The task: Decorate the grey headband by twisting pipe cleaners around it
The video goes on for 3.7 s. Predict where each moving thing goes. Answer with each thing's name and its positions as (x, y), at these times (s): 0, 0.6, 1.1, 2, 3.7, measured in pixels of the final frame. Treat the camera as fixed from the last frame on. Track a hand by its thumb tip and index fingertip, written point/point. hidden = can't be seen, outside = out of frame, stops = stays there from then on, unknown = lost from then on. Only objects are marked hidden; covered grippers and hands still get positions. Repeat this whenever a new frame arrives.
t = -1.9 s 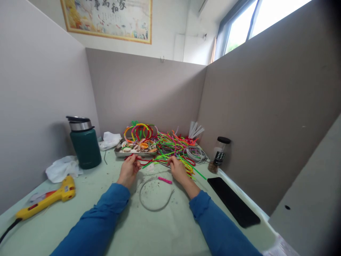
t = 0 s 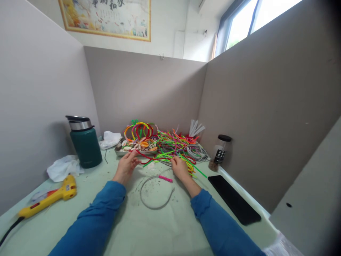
red pipe cleaner: (148, 159) (139, 154) (138, 154) (135, 154) (132, 154)
red-handled scissors: (185, 171) (185, 171) (185, 171) (182, 169) (188, 155)
left hand: (137, 151)/(137, 151) (155, 162)/(156, 165) (153, 162)/(154, 164) (149, 160)/(149, 163) (149, 160)/(147, 161)
right hand: (173, 160)/(171, 162) (161, 165)/(158, 165) (161, 164)/(160, 165) (187, 161)/(185, 162) (184, 149)/(179, 149)

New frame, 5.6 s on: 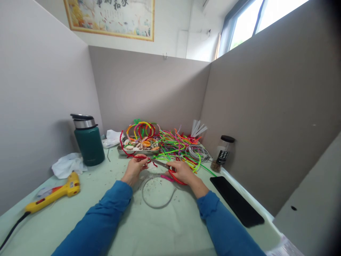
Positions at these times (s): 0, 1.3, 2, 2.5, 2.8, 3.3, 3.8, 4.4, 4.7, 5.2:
red pipe cleaner: (129, 155) (130, 155) (133, 155) (143, 152) (147, 161) (150, 160) (153, 160) (155, 159) (157, 158) (162, 156)
red-handled scissors: (172, 170) (171, 169) (176, 170) (179, 171) stops
left hand: (150, 159)/(146, 158) (149, 159)/(145, 158) (152, 160)/(149, 158) (148, 156)/(149, 157) (138, 155)/(139, 154) (134, 154)/(134, 153) (132, 153)/(133, 152) (131, 152)/(134, 152) (136, 153)/(138, 151) (141, 153)/(143, 152)
right hand: (166, 173)/(167, 168) (165, 171)/(169, 171) (167, 164)/(166, 165) (164, 166)/(162, 168) (169, 165)/(168, 167) (176, 162)/(176, 164) (177, 162)/(176, 165) (178, 161)/(178, 165) (180, 156)/(180, 156) (176, 153)/(184, 146)

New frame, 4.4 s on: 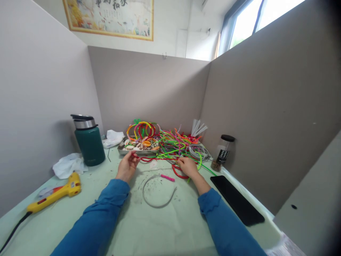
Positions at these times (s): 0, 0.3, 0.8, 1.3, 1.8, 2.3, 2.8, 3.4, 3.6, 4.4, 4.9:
red pipe cleaner: (155, 159) (158, 158) (162, 155) (159, 144) (184, 160) (180, 183) (176, 190) (175, 193) (175, 193) (188, 167) (188, 166)
left hand: (132, 152)/(134, 152) (137, 153)/(138, 151) (141, 152)/(143, 152) (140, 153)/(143, 152) (159, 161)/(161, 160) (159, 163)/(159, 163) (157, 164)/(156, 167) (157, 165)/(156, 170) (157, 165)/(157, 170) (159, 162)/(158, 166) (157, 166)/(157, 167)
right hand: (178, 160)/(178, 165) (180, 156)/(180, 156) (177, 153)/(184, 145) (170, 158)/(171, 151) (165, 161)/(166, 168) (165, 163)/(164, 166) (164, 164)/(162, 166) (162, 167)/(160, 167) (162, 167)/(160, 167) (168, 160)/(168, 165) (168, 160)/(168, 167)

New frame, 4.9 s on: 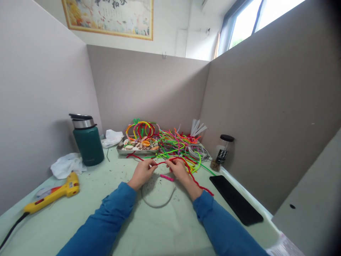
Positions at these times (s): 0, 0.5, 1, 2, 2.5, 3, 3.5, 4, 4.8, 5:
red pipe cleaner: (187, 166) (187, 167) (178, 151) (172, 157) (170, 160) (169, 159) (160, 161) (138, 173) (137, 163) (140, 160)
left hand: (156, 166)/(157, 167) (155, 167)/(156, 168) (154, 171)/(156, 173) (149, 163)/(152, 150) (151, 160)/(152, 148) (157, 163)/(158, 165) (150, 164)/(150, 168) (160, 166)/(162, 163) (158, 165)/(158, 172) (158, 166)/(156, 173)
right hand: (167, 160)/(167, 167) (167, 161)/(168, 167) (168, 158)/(168, 165) (171, 156)/(168, 159) (171, 155)/(169, 161) (169, 156)/(167, 161) (172, 155)/(171, 158) (163, 163)/(162, 163) (162, 165)/(159, 165) (162, 166)/(160, 167)

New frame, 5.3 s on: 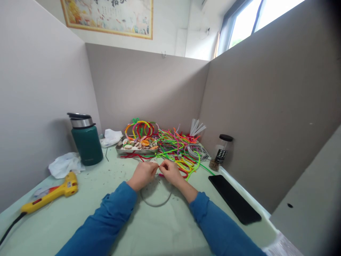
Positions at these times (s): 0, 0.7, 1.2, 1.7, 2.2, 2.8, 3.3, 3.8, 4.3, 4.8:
grey headband with pink wrap: (157, 190) (157, 190) (157, 190) (158, 190) (160, 188) (159, 187) (159, 187) (158, 185) (157, 184) (158, 182)

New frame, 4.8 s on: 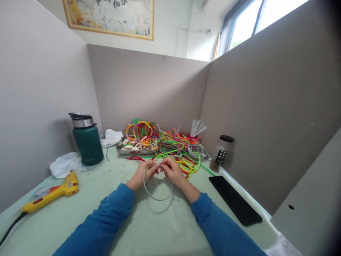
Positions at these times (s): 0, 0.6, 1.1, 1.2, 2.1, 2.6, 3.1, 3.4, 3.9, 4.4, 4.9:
red pipe cleaner: (142, 159) (141, 158) (141, 159) (141, 159) (139, 161) (139, 161) (138, 160) (138, 161) (137, 159) (137, 158) (144, 177)
grey headband with pink wrap: (158, 182) (157, 185) (156, 184) (157, 184) (158, 185) (158, 184) (159, 183) (159, 183) (158, 180) (161, 170) (161, 168)
left hand: (160, 165)/(159, 172) (159, 164)/(160, 169) (160, 166)/(159, 171) (160, 166)/(159, 171) (160, 167)/(160, 171) (161, 165)/(160, 168) (160, 164)/(160, 167) (161, 164)/(160, 168) (157, 160)/(157, 162) (157, 159)/(156, 158) (155, 157)/(154, 156)
right hand: (162, 165)/(161, 166) (162, 166)/(161, 167) (161, 166)/(160, 166) (163, 163)/(161, 164) (162, 163)/(163, 166) (162, 165)/(161, 165) (163, 165)/(159, 165) (163, 166)/(158, 166) (160, 166)/(157, 163) (153, 169)/(151, 164) (156, 163)/(155, 165)

